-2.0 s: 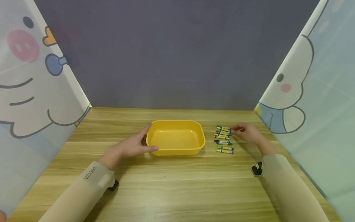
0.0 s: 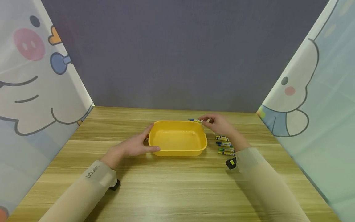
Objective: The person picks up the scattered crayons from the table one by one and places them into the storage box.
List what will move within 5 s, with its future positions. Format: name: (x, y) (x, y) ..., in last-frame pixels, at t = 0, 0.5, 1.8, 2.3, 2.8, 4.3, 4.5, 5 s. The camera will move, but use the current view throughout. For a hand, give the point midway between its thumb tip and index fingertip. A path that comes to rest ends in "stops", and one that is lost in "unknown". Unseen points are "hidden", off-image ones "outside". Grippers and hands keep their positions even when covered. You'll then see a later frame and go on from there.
dark blue crayon: (195, 120) (171, 123) (162, 137) stops
right hand: (201, 122) (174, 124) (165, 138) (165, 136) (165, 136) (230, 131) (232, 132) (234, 133)

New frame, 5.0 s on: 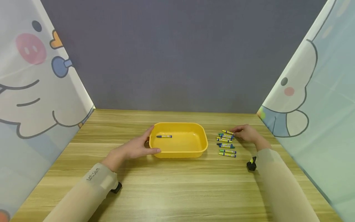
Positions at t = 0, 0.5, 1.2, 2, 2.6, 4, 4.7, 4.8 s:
yellow crayon: (228, 132) (217, 125) (181, 128) (163, 135) (163, 139) stops
right hand: (234, 134) (221, 126) (186, 129) (165, 136) (165, 141) (218, 128) (234, 135) (236, 135)

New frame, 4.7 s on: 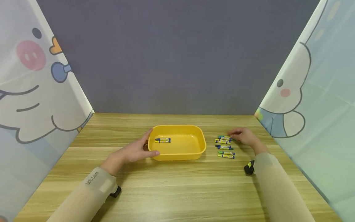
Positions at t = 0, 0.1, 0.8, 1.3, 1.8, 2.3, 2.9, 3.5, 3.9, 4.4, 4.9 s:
teal green crayon: (225, 137) (226, 137) (230, 133) (209, 127) (184, 129) (166, 136) (162, 141) (162, 145) stops
right hand: (232, 136) (234, 136) (233, 135) (213, 129) (187, 131) (168, 137) (163, 143) (164, 146) (164, 146) (163, 146) (166, 138)

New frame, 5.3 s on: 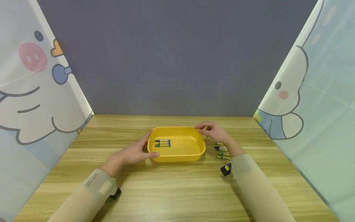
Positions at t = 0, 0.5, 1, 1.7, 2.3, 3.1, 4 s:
gray-blue crayon: (224, 140) (224, 140) (226, 140) (214, 131) (180, 134) (161, 146) (161, 147)
right hand: (197, 131) (227, 139) (231, 141) (217, 133) (183, 136) (162, 147) (162, 149)

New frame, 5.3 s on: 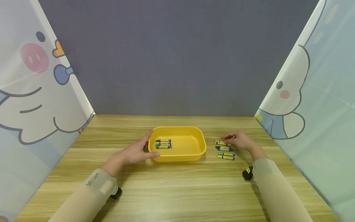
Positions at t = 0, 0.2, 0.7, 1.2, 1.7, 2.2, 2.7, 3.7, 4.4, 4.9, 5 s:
yellow crayon: (222, 142) (223, 141) (226, 141) (227, 139) (215, 132) (192, 134) (174, 139) (161, 149) stops
right hand: (224, 142) (226, 142) (232, 142) (232, 140) (219, 134) (196, 135) (172, 142) (163, 151) (164, 146) (189, 134) (196, 132)

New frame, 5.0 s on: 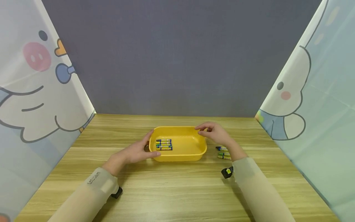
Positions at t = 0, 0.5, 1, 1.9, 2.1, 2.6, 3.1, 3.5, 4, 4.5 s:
yellow-wrapped crayon with blue band: (225, 143) (225, 143) (224, 143) (212, 130) (204, 128) (178, 135) (164, 147) (164, 150) stops
right hand: (197, 133) (223, 141) (226, 145) (215, 131) (207, 129) (180, 137) (165, 148) (165, 152) stops

